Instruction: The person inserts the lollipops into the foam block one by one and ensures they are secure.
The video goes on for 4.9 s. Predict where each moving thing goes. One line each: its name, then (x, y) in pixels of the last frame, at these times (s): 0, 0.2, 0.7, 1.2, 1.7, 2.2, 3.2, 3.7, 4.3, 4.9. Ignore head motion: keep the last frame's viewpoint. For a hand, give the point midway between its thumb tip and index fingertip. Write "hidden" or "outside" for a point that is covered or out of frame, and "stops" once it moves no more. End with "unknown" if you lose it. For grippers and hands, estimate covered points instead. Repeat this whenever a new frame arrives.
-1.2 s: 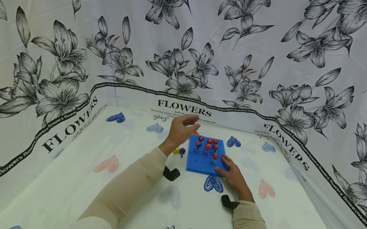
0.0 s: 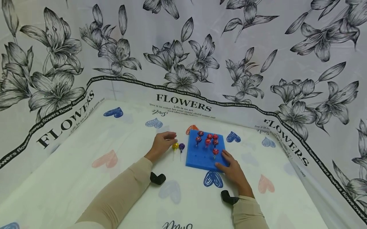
yellow lollipop: (175, 146) (175, 146) (176, 145) (174, 134) (180, 128) (196, 122) (207, 144) (207, 149) stops
left hand: (172, 137) (173, 140) (174, 144) (170, 135) (178, 128) (196, 120) (206, 143) (206, 148) (205, 149) (203, 139)

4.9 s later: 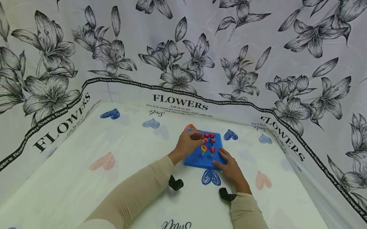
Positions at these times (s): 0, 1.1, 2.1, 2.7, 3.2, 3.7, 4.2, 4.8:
purple lollipop: (179, 146) (179, 146) (179, 146) (179, 145) (180, 143) (177, 132) (178, 127) (189, 133)
left hand: (200, 137) (179, 124) (175, 140) (177, 144) (177, 143) (175, 132) (176, 127) (186, 134)

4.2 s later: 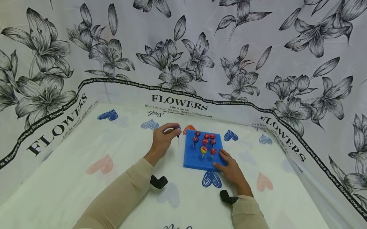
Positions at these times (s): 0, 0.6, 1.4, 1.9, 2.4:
purple lollipop: (178, 128) (189, 135) (193, 144) (194, 147) (194, 148)
left hand: (176, 128) (186, 136) (190, 145) (191, 148) (192, 149)

